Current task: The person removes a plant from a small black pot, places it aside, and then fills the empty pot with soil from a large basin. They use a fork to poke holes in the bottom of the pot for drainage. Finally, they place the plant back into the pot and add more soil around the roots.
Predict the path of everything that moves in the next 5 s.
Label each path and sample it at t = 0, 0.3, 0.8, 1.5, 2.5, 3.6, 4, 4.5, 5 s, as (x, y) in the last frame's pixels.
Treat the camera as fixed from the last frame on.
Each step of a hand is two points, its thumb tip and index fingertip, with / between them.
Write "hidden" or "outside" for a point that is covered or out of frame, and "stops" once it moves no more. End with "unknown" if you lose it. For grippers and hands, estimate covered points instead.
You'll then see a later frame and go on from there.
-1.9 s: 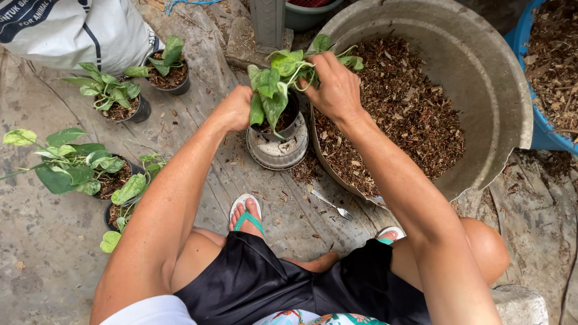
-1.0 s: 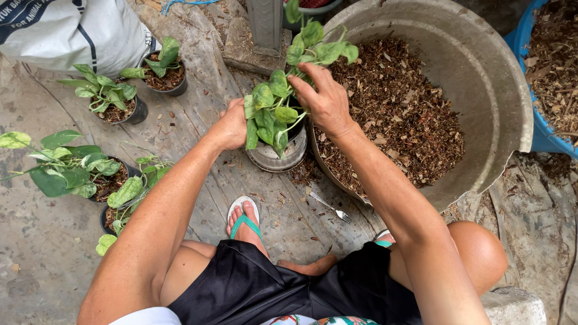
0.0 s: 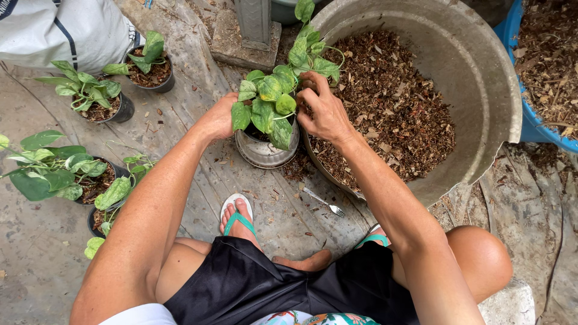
leafy green pothos plant: (279, 88) (279, 87) (287, 88) (287, 89) (285, 82) (294, 81) (290, 82) (294, 81) (295, 78)
left hand: (258, 107)/(262, 104) (259, 117)/(261, 109) (262, 121)/(264, 108) (252, 121)/(258, 108) (275, 129)/(264, 101) (270, 116)/(258, 102) (284, 115)/(248, 65) (281, 107)/(282, 92) (283, 100)/(277, 91)
right hand: (303, 110)/(301, 98) (301, 120)/(301, 107) (296, 117)/(300, 110) (304, 125)/(307, 105) (286, 101)/(289, 97) (288, 108)/(297, 98) (288, 103)/(297, 99) (287, 107)/(297, 97) (372, 108)/(404, 94)

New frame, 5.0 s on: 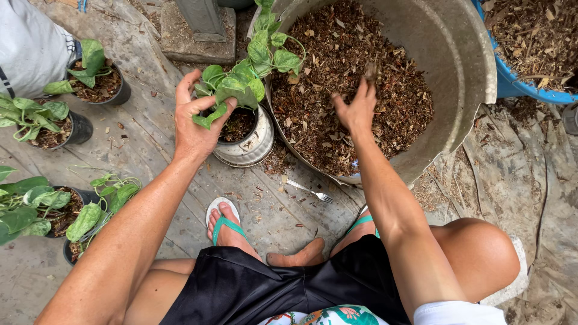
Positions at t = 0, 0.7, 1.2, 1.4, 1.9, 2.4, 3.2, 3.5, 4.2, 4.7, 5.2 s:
left hand: (233, 104)/(225, 95) (228, 97)/(219, 99) (225, 96)/(215, 101) (226, 98)/(217, 99) (223, 99)/(214, 101) (223, 100)/(213, 100) (223, 101)/(218, 102) (225, 103)/(218, 101) (225, 105)/(220, 102) stops
right hand: (335, 96)/(366, 77) (337, 133)/(350, 114) (331, 133)/(343, 111) (316, 121)/(339, 106) (327, 134)/(335, 115) (310, 122)/(310, 102) (231, 150)/(214, 134) (232, 149)/(223, 140) (232, 143)/(228, 133) (228, 162)/(243, 144) (222, 158)/(234, 132)

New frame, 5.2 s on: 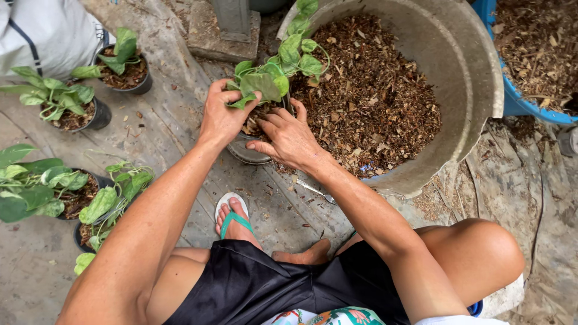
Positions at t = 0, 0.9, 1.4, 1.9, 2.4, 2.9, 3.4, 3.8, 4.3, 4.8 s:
left hand: (259, 98)/(251, 96) (259, 97)/(252, 97) (260, 95)/(251, 94) (257, 99)/(251, 98) (256, 97)/(249, 96) (254, 96)/(247, 96) (259, 101)/(251, 100) (261, 108)/(254, 97) (256, 120)/(254, 100) (257, 128)/(254, 104)
right hand: (249, 148)/(261, 124) (338, 125)/(345, 113) (329, 162)/(337, 137) (341, 135)/(342, 126) (267, 125)/(265, 99) (269, 140)/(251, 108) (255, 148)/(246, 125) (239, 157)/(243, 135) (241, 153)/(256, 126) (248, 156)/(253, 118)

